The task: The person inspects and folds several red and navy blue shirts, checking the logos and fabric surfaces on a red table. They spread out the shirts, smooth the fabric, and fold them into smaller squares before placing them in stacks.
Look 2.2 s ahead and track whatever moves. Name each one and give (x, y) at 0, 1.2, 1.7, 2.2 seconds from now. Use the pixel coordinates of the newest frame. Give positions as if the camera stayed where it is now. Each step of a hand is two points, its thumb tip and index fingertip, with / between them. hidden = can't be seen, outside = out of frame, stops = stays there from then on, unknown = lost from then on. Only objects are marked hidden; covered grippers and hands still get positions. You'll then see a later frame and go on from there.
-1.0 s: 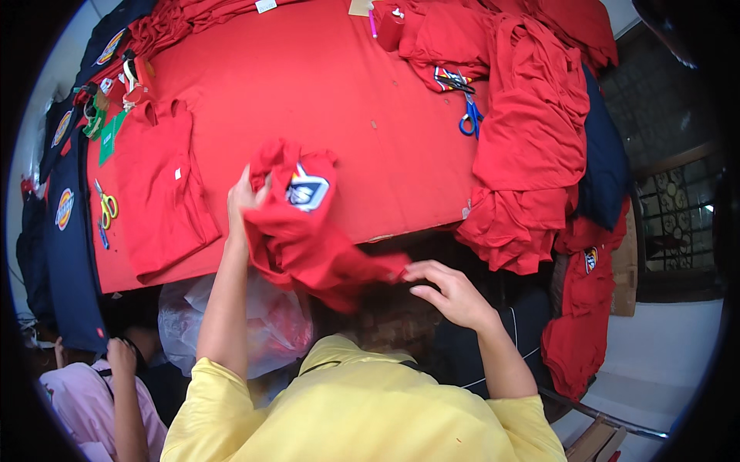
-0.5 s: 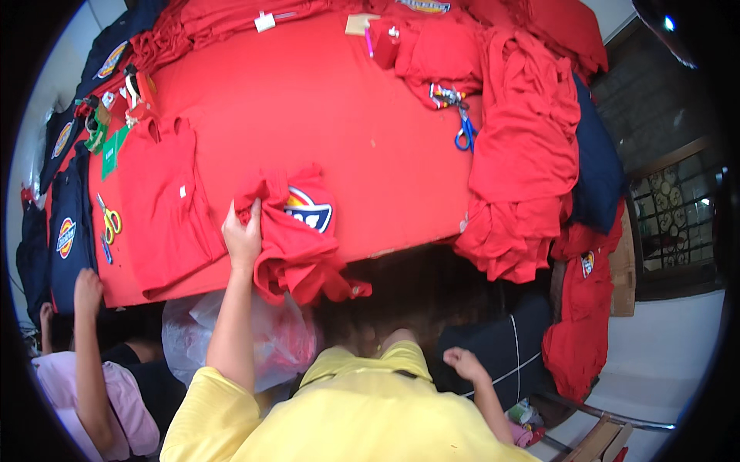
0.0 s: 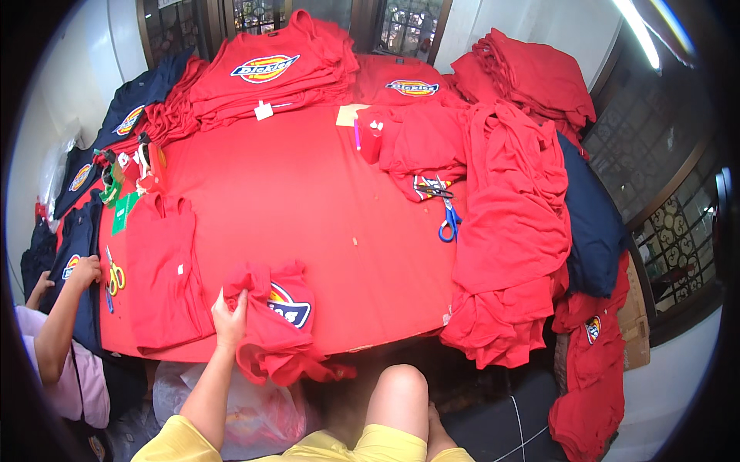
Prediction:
red shirt with logo: (275, 323) (282, 320) (305, 368) (259, 413)
small yellow thread snips: hidden (350, 107) (330, 116) (330, 116)
left hand: (245, 290)/(241, 282) (246, 290)/(238, 285) (317, 357)/(282, 338) (171, 418)/(169, 387)
right hand: (423, 403)/(426, 402) (352, 136)/(352, 129) (304, 338)/(300, 341) (362, 381)/(359, 374)

